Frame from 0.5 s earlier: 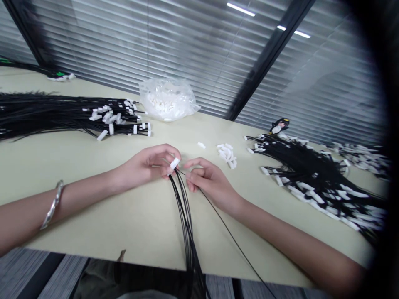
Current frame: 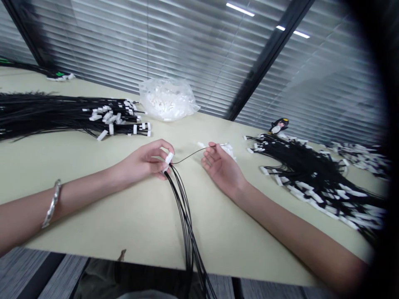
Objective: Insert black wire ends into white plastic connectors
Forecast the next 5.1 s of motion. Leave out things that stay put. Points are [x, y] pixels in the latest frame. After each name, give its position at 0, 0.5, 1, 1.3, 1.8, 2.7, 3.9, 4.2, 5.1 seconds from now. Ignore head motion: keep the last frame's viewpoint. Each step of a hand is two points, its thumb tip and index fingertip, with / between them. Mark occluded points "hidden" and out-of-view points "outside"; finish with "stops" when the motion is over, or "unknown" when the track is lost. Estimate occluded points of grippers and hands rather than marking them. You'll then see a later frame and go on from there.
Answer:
white plastic connector: [169, 158] [170, 159] [176, 170] [177, 172] [178, 172] [179, 173] [179, 177] stops
black wire bundle: [186, 220] [187, 220] [198, 227] stops
left hand: [171, 165]/[172, 156] [170, 167]/[174, 155] [178, 178]/[179, 166] [178, 180]/[181, 169] [177, 181]/[181, 170] [176, 181]/[185, 169] [174, 184]/[187, 172] stops
right hand: [220, 145]/[209, 144] [248, 144]/[249, 139] [190, 178]/[190, 176] [192, 174]/[189, 170] [192, 174]/[193, 174] [195, 179]/[195, 179] [193, 182]/[191, 181] stops

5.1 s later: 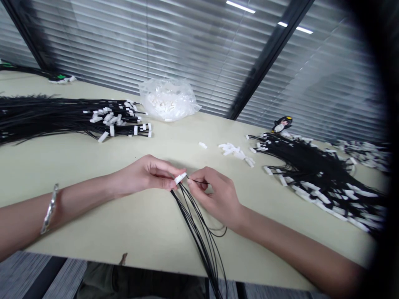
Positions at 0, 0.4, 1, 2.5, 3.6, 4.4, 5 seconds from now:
white plastic connector: [180, 178] [180, 177] [181, 177] [173, 161] [175, 166] [177, 173] [174, 170]
black wire bundle: [201, 231] [201, 232] [201, 231] [188, 221] [191, 226] [192, 231] [192, 224]
left hand: [176, 186]/[188, 172] [176, 185]/[189, 169] [177, 186]/[189, 172] [174, 171]/[175, 157] [177, 176]/[179, 163] [177, 182]/[182, 169] [174, 178]/[178, 165]
right hand: [193, 184]/[193, 182] [192, 182]/[192, 181] [192, 181]/[191, 181] [194, 190]/[185, 187] [195, 187]/[191, 185] [201, 181]/[200, 179] [258, 137]/[252, 143]

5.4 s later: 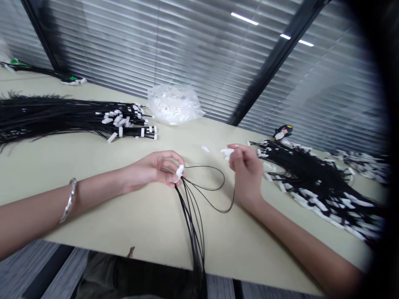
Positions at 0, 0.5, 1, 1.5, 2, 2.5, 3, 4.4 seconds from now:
white plastic connector: [180, 170] [186, 180] [185, 178] [186, 178] [186, 179] [188, 182] [187, 183] [181, 174]
black wire bundle: [193, 226] [197, 232] [197, 232] [197, 232] [197, 232] [197, 233] [197, 234] [192, 228]
left hand: [182, 179]/[184, 167] [183, 191]/[190, 177] [183, 188]/[191, 175] [183, 188]/[191, 175] [181, 188]/[191, 176] [182, 191]/[191, 179] [182, 192]/[190, 183] [182, 182]/[184, 170]
right hand: [240, 153]/[232, 148] [204, 183]/[203, 182] [203, 185]/[202, 183] [202, 184]/[203, 182] [202, 186]/[204, 183] [201, 190]/[201, 186] [199, 190]/[199, 187] [199, 196]/[197, 201]

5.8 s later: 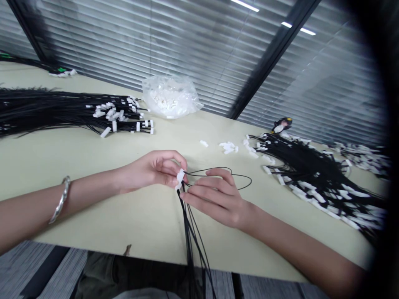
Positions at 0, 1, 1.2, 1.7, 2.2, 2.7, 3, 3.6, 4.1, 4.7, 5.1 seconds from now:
white plastic connector: [181, 175] [180, 177] [180, 176] [181, 178] [181, 179] [180, 178] [180, 178] [179, 177] [180, 179] [178, 168] [177, 163]
black wire bundle: [190, 229] [189, 230] [189, 230] [192, 231] [191, 231] [191, 231] [192, 231] [191, 232] [192, 231] [197, 225] [198, 221]
left hand: [182, 184]/[185, 172] [181, 186]/[184, 173] [181, 187]/[184, 174] [182, 189]/[186, 175] [181, 187]/[185, 175] [181, 188]/[186, 175] [180, 188]/[185, 175] [180, 188]/[184, 175] [180, 189]/[186, 176] [180, 178]/[183, 164] [177, 172]/[180, 158]
right hand: [193, 197]/[186, 196] [192, 198]/[187, 196] [192, 198]/[186, 198] [195, 197]/[190, 198] [193, 203]/[191, 204] [195, 202]/[192, 202] [194, 201]/[191, 199] [194, 197]/[188, 197] [195, 196]/[190, 194] [220, 158]/[217, 157] [246, 144]/[245, 144]

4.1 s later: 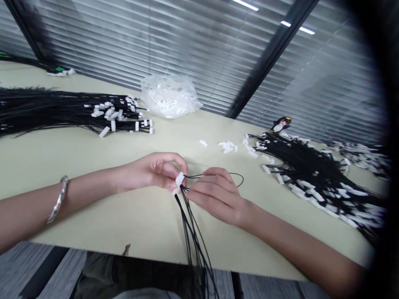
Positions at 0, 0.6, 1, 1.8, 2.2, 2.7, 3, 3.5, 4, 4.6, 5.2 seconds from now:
white plastic connector: [180, 179] [178, 168] [176, 162] [180, 170] [180, 171] [181, 171] [181, 171] [181, 171] [183, 174] stops
black wire bundle: [191, 231] [196, 224] [198, 220] [198, 225] stops
left hand: [179, 188]/[185, 175] [179, 178]/[182, 164] [177, 171]/[179, 158] [181, 179]/[185, 167] [181, 179]/[184, 166] [181, 179]/[185, 167] [181, 179]/[185, 167] [180, 180]/[186, 168] [179, 182]/[190, 169] stops
right hand: [195, 195]/[189, 194] [219, 157]/[216, 156] [245, 143]/[245, 144] [202, 175]/[201, 174] [203, 176]/[202, 175] [203, 177]/[201, 175] [203, 178]/[201, 176] [201, 181]/[200, 179] [196, 182]/[197, 180] [195, 185]/[196, 181] [195, 186]/[195, 182]

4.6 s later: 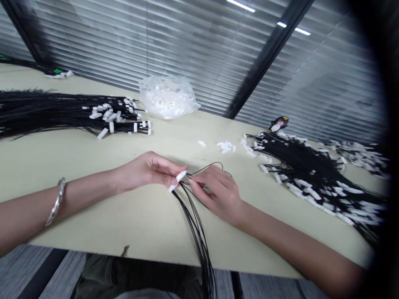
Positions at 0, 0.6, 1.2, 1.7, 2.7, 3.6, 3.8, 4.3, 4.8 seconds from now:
white plastic connector: [181, 176] [181, 176] [181, 174] [177, 170] [177, 170] [175, 167] [176, 168] stops
black wire bundle: [196, 228] [196, 227] [196, 226] [192, 224] stops
left hand: [177, 184]/[189, 168] [178, 184]/[189, 169] [178, 183]/[187, 170] [177, 179]/[182, 167] [177, 179]/[182, 167] [177, 175]/[179, 164] [178, 175]/[180, 164] stops
right hand: [194, 185]/[194, 182] [193, 186]/[193, 182] [194, 182]/[194, 180] [190, 193]/[185, 193] [204, 175]/[201, 171] [236, 142]/[225, 143] [216, 172]/[203, 155] [199, 179]/[194, 168] [195, 178]/[195, 174]

